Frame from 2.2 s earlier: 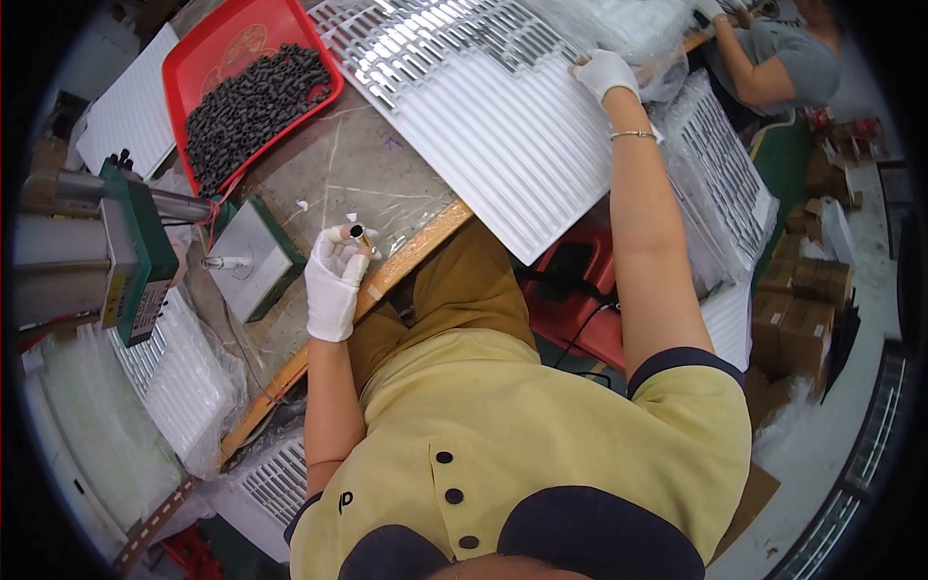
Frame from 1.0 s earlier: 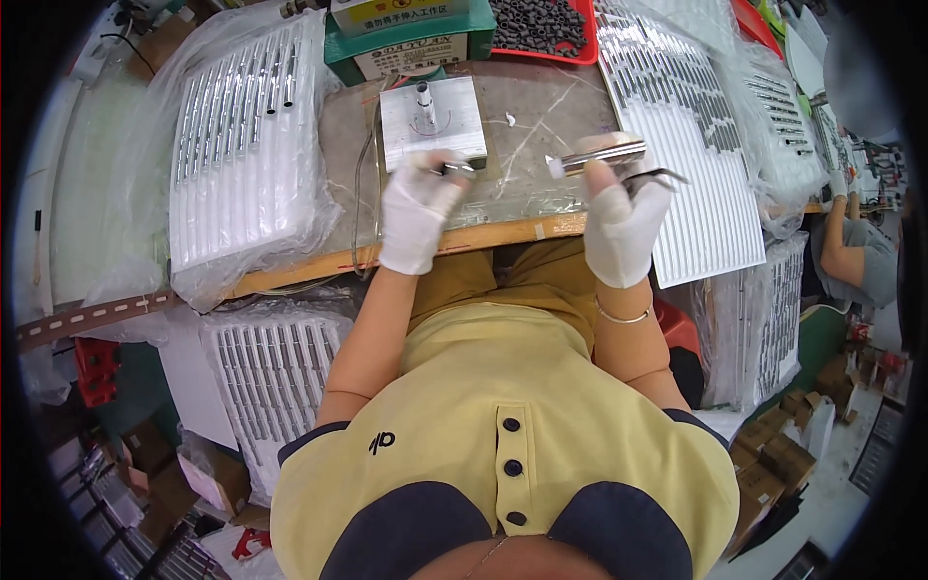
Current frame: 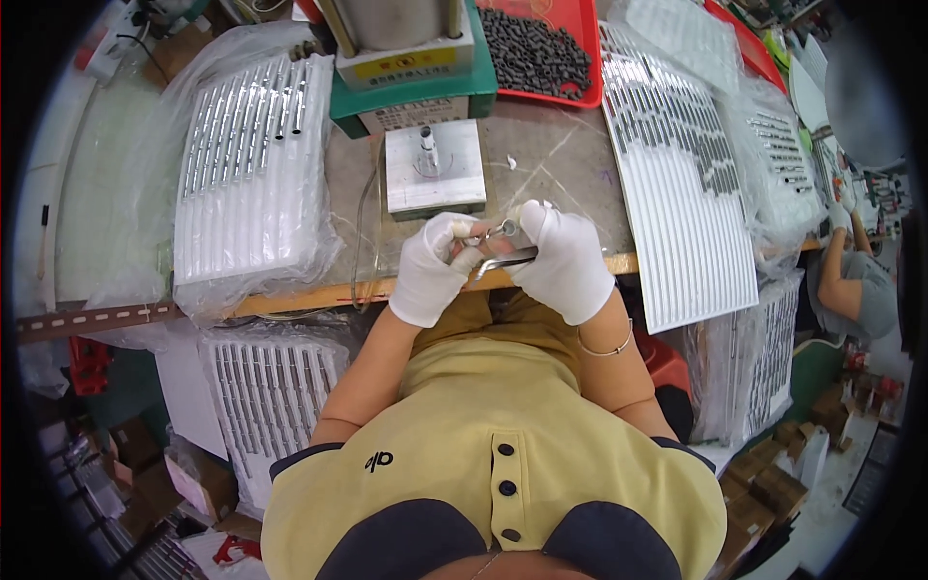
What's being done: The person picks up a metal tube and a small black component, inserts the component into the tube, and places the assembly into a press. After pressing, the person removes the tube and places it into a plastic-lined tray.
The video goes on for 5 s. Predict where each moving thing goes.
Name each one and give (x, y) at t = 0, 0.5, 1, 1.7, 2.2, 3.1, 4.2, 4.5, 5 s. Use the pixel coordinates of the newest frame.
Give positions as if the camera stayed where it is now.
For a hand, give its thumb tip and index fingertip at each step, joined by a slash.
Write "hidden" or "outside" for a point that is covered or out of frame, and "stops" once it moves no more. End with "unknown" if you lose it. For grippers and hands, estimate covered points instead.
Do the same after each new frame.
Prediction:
curved metal tweezers: (505, 261) (467, 167) (451, 164) (494, 248) (594, 162) (598, 190) (586, 92) (590, 96) (583, 202)
chrome tube assembly: (431, 149) (429, 154) (342, 183) (445, 276) hidden hidden (415, 242) (414, 241) (498, 203)
chrome outer sleeve: (476, 239) (455, 158) (425, 160) stops
chrome inner tube with white tip: (500, 231) (461, 149) (420, 149) (423, 142) stops
chrome outer sleeve: hidden hidden hidden hidden (251, 162) (254, 163) (444, 244) (449, 240) (534, 201)
small black insert: hidden hidden hidden hidden hidden hidden hidden (575, 92) (551, 201)
left hand: (484, 248)/(481, 230) (422, 170)/(401, 143) (363, 204)/(360, 194) (459, 271)/(444, 257) (266, 172)/(245, 165) (265, 164)/(255, 158) (441, 263)/(444, 240) (444, 259)/(446, 237) (521, 216)/(521, 198)
right hand: (501, 244)/(512, 228) (450, 171)/(465, 155) (436, 173)/(460, 141) (483, 258)/(494, 246) (598, 173)/(598, 168) (596, 193)/(600, 184) (608, 104)/(608, 101) (602, 108)/(603, 107) (604, 215)/(601, 202)

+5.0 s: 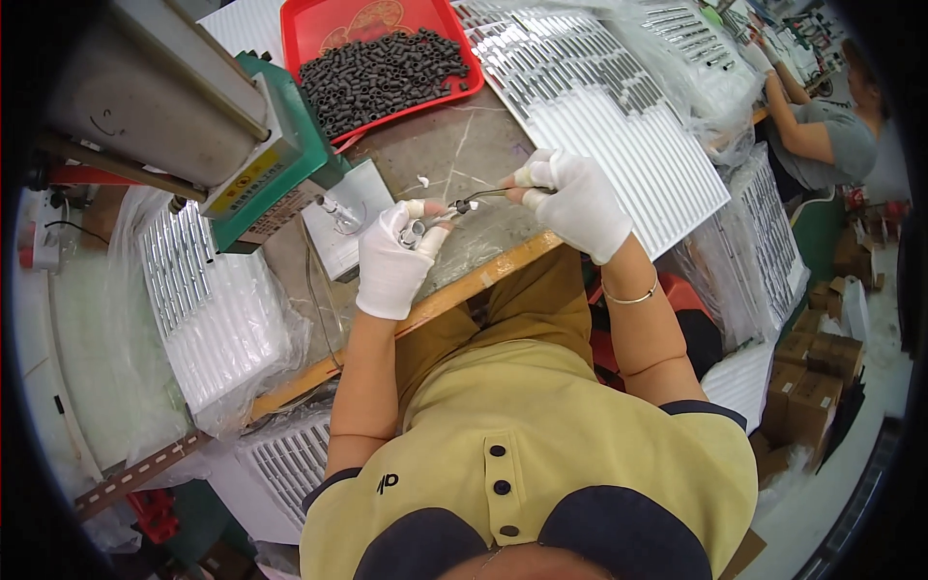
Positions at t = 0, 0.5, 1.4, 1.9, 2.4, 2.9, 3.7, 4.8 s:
curved metal tweezers: (493, 193) (634, 126) (572, 134) (506, 147) (464, 245) (418, 223) (397, 255) (383, 230)
chrome tube assembly: (413, 232) (425, 247) (422, 250) (366, 288) (376, 286) (329, 254) (351, 288) hidden
chrome outer sleeve: (341, 217) (341, 217) (341, 217) (341, 217) (341, 217) (341, 217) (378, 275) hidden
chrome inner tube with white tip: (326, 206) (326, 206) (326, 206) (326, 206) (326, 206) (326, 206) (377, 263) hidden
chrome outer sleeve: (451, 212) (459, 232) (465, 224) (411, 267) (418, 269) (394, 228) (327, 224) hidden
chrome inner tube with white tip: hidden hidden (534, 153) (448, 189) (420, 251) (391, 217) (315, 207) hidden
left hand: (446, 230)/(438, 214) (462, 249)/(460, 236) (466, 247)/(453, 227) (421, 270)/(405, 257) (429, 271)/(413, 251) (377, 246)/(344, 229) (392, 294)/(372, 284) (268, 241)/(258, 240)
right hand: (519, 195)/(511, 184) (624, 128)/(622, 122) (572, 157)/(547, 155) (488, 177)/(459, 179) (437, 255)/(434, 235) (400, 237)/(397, 216) (390, 268)/(374, 248) (384, 239)/(392, 225)

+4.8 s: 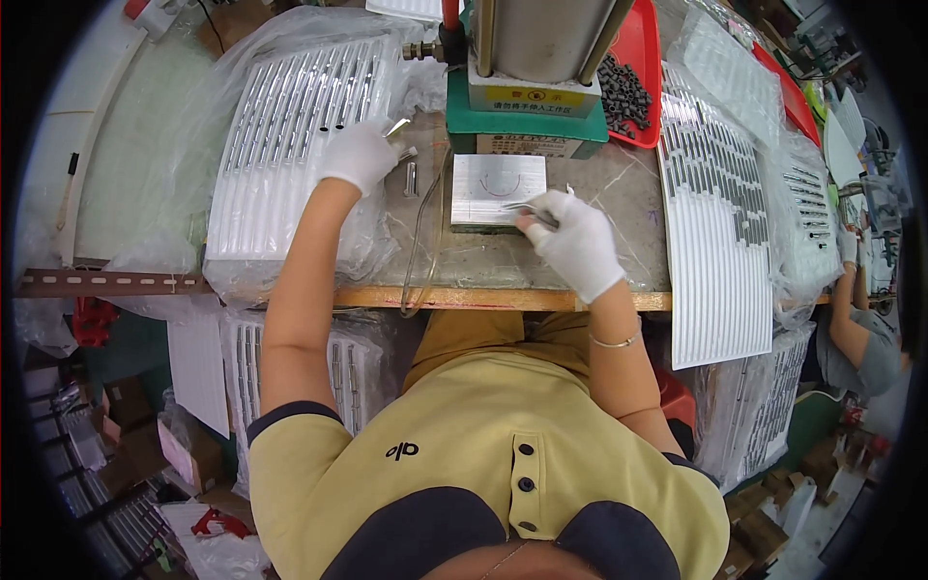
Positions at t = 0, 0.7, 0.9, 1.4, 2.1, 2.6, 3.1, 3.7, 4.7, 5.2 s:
curved metal tweezers: (528, 210) (398, 149) (421, 156) (551, 260) (532, 188) (668, 190) (634, 126) (620, 238) (750, 212) (576, 244)
chrome tube assembly: hidden (341, 258) (351, 257) (486, 262) (296, 192) hidden hidden (548, 230) (537, 222) (507, 240)
chrome outer sleeve: (394, 128) (375, 232) (387, 233) (517, 252) (508, 185) (505, 176) stops
chrome inner tube with white tip: (410, 180) (400, 157) (421, 153) (544, 240) (513, 172) hidden hidden hidden (505, 159) (505, 159)
chrome outer sleeve: hidden hidden hidden hidden hidden (290, 136) (454, 230) (575, 236) (577, 230) (541, 240)
chrome inner tube with white tip: hidden hidden hidden hidden hidden hidden hidden hidden (750, 216) (572, 229)
small black insert: hidden hidden hidden hidden hidden hidden (620, 126) (599, 234) hidden hidden
left hand: (402, 148)/(389, 141) (388, 232)/(369, 219) (400, 236)/(381, 222) (519, 259)/(511, 241) (315, 175)/(315, 166) (307, 148)/(288, 143) (455, 237)/(447, 226) (571, 252)/(569, 231) (579, 240)/(583, 221) (553, 254)/(543, 234)
right hand: (525, 219)/(537, 211) (427, 151)/(425, 148) (435, 173)/(439, 165) (537, 258)/(545, 237) (521, 196)/(537, 182) (676, 200)/(675, 191) (643, 131)/(644, 126) (642, 249)/(638, 241) (748, 216)/(744, 212) (560, 249)/(568, 231)

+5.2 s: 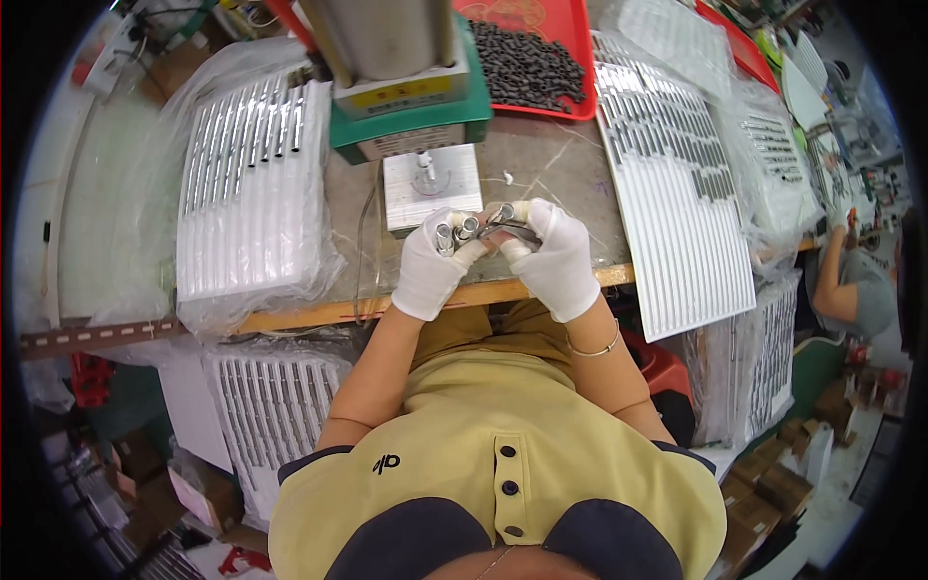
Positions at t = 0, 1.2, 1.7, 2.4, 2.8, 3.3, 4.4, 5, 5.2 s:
curved metal tweezers: (510, 229) (480, 230) (591, 162) (570, 102) (570, 107) (571, 216) hidden (591, 228) (556, 240)
chrome tube assembly: (444, 238) (424, 259) hidden hidden (432, 247) (488, 223) (508, 216) (452, 238) (442, 245)
chrome outer sleeve: (428, 173) (444, 244) hidden hidden hidden hidden hidden hidden hidden
chrome inner tube with white tip: (423, 157) (456, 230) hidden hidden hidden hidden hidden hidden hidden
chrome outer sleeve: (477, 232) (430, 176) stops
chrome inner tube with white tip: (500, 215) hidden (427, 159) stops
chrome outer sleeve: hidden hidden (217, 190) (371, 234) (478, 241) (534, 219) (552, 223) (505, 239) (489, 244)
chrome inner tube with white tip: hidden hidden hidden hidden hidden hidden (705, 172) (560, 216) (530, 228)
small black insert: hidden hidden hidden hidden (553, 107) (554, 217) hidden hidden hidden
left hand: (492, 244)/(479, 225) (461, 266)/(443, 247) (242, 189)/(216, 187) (380, 249)/(368, 229) (473, 266)/(467, 244) (525, 243)/(515, 222) (552, 238)/(551, 212) (507, 251)/(500, 230) (497, 256)/(488, 234)
right hand: (495, 238)/(500, 218) (466, 242)/(466, 232) (593, 167)/(593, 161) (583, 104)/(585, 105) (584, 105)/(590, 107) (594, 227)/(586, 218) (704, 183)/(710, 182) (564, 231)/(576, 207) (534, 242)/(549, 219)

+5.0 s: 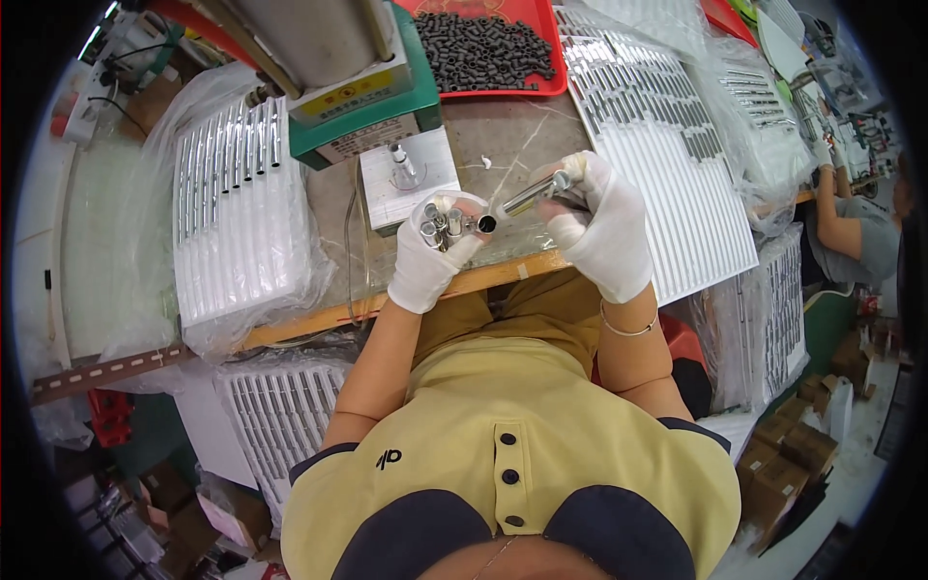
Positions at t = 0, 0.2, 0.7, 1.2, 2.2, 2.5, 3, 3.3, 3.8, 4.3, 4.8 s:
curved metal tweezers: (566, 202) (530, 218) (517, 207) (465, 204) hidden hidden (515, 181) (516, 175) (510, 180) (512, 181) (512, 200)
chrome tube assembly: (431, 231) (422, 239) (421, 234) (377, 214) (423, 273) (391, 392) (369, 490) (365, 490) hidden hidden hidden
chrome outer sleeve: (483, 225) (468, 232) (462, 207) (435, 205) (407, 179) (400, 173) stops
chrome inner tube with white tip: (532, 194) (502, 210) (492, 190) (447, 184) hidden hidden hidden hidden hidden hidden (391, 156)
left hand: (488, 237)/(478, 216) (479, 243)/(467, 223) (464, 233)/(445, 221) (428, 214)/(397, 192) (449, 281)/(428, 267) (381, 396)/(360, 375) (387, 501)/(366, 500) (381, 493)/(352, 494) (339, 498)/(328, 501) (343, 487)/(318, 491) (243, 324)/(229, 311)
right hand: (538, 209)/(547, 183) (509, 224)/(520, 199) (494, 210)/(505, 190) (442, 214)/(453, 196) (443, 252)/(446, 244) (460, 253)/(462, 250) (505, 184)/(510, 189) (506, 182)/(515, 188) (503, 185)/(516, 195) (504, 190)/(508, 188) (522, 200)/(513, 203)

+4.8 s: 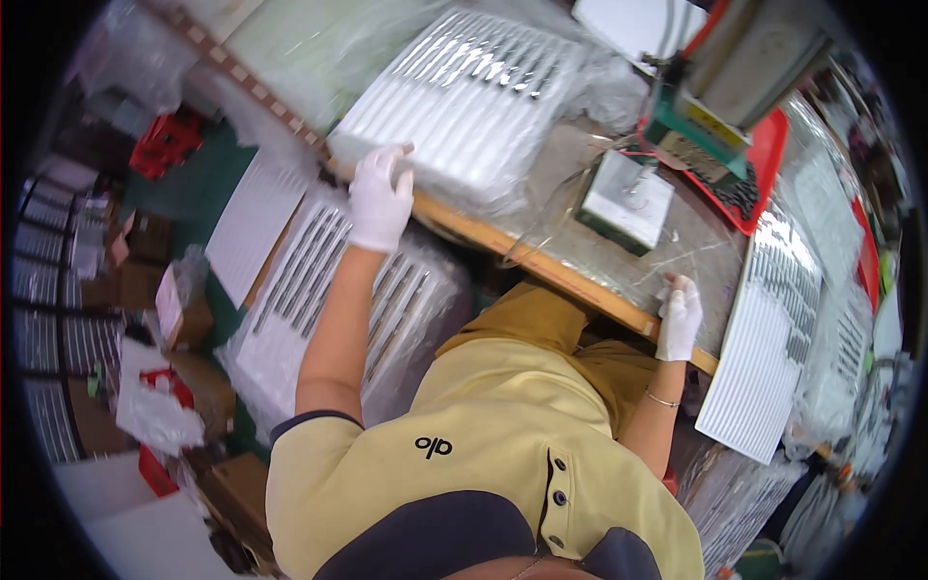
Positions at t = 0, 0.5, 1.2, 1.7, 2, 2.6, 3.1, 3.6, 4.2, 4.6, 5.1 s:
curved metal tweezers: (670, 275) (740, 232) (749, 231) (740, 329) (728, 318) (702, 296) (676, 276) (646, 199) (642, 248) (665, 280) (751, 228)
chrome outer sleeve: (632, 186) (632, 186) (632, 186) (632, 186) (632, 186) (632, 186) (632, 186) (620, 210) (603, 243) (605, 234) (606, 223)
chrome outer sleeve: hidden (431, 79) (640, 251) (711, 314) (702, 293) (676, 267) (644, 262) (637, 190) stops
chrome inner tube with white tip: hidden hidden hidden hidden hidden (800, 324) (684, 257) (651, 189) (642, 172) hidden hidden
small black insert: hidden hidden (739, 225) (732, 320) hidden hidden hidden hidden hidden hidden hidden
left hand: (406, 171)/(406, 151) (438, 85)/(428, 81) (626, 263)/(632, 250) (698, 322)/(708, 308) (695, 313)/(702, 297) (669, 277)/(678, 258) (643, 276)/(646, 258) (608, 180)/(606, 154) (615, 265)/(613, 254) (541, 182)/(545, 165) (425, 84)/(411, 79)
right hand: (677, 281)/(667, 278) (744, 240)/(745, 237) (756, 245)/(754, 241) (750, 347)/(747, 341) (788, 357)/(787, 354) (794, 331)/(793, 327) (669, 272)/(686, 263) (637, 201)/(646, 193) (631, 251)/(636, 230) (661, 277)/(666, 264) (758, 239)/(759, 237)

